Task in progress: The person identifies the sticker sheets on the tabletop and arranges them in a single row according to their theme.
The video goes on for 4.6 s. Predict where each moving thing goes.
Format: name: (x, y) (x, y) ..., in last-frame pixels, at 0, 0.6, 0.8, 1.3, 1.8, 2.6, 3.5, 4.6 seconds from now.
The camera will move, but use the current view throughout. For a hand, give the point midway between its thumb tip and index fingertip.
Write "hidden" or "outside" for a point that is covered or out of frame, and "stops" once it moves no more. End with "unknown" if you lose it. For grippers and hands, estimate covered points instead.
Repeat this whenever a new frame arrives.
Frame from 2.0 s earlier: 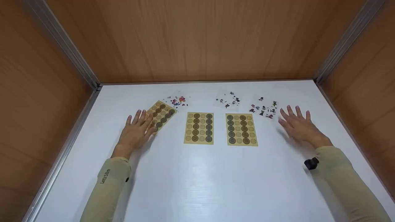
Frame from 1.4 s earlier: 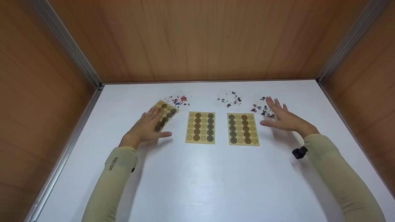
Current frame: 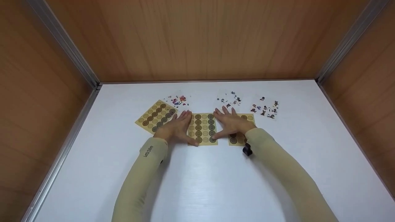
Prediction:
kraft sheet of round stickers: (202, 129) (203, 129) (203, 128) (203, 128) (203, 127) (203, 127) (204, 123) (189, 123)
left hand: (192, 128) (193, 127) (193, 127) (192, 126) (190, 121) (192, 116) (192, 113) (176, 112)

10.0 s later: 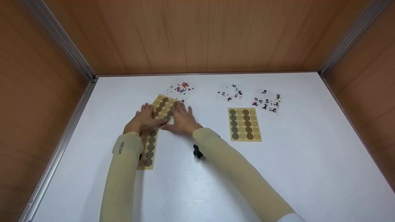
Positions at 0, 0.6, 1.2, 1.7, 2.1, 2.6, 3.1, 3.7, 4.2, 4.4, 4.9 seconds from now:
kraft sheet of round stickers: (162, 110) (162, 110) (161, 111) (160, 110) (160, 108) (168, 98) (182, 101) (191, 111) (190, 118) (189, 121) (187, 131)
left hand: (156, 112) (155, 109) (150, 103) (146, 99) (146, 98) (151, 89) (163, 97) (174, 109) (173, 115) (172, 118) (170, 127)
right hand: (164, 116) (164, 115) (165, 116) (164, 115) (165, 114) (173, 99) (189, 97) (199, 105) (201, 110) (200, 113) (198, 121)

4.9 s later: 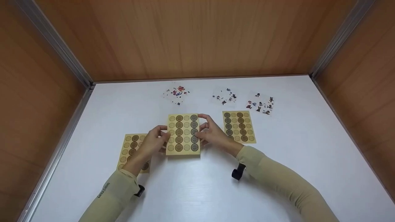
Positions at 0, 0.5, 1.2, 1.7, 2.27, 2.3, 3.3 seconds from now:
kraft sheet of round stickers: (183, 134) (179, 143) (174, 150) stops
left hand: (167, 131) (163, 139) (160, 146) (160, 147) (164, 158) (164, 158) (186, 141)
right hand: (193, 125) (187, 136) (180, 142) (180, 144) (180, 145) (180, 145) (205, 125)

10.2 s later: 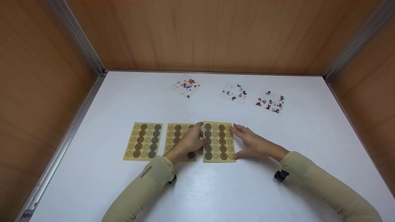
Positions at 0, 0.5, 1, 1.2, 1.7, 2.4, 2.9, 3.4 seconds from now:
left hand: (203, 132) (202, 131) (202, 132) (202, 131) (202, 132) (211, 149) (206, 129) (182, 92)

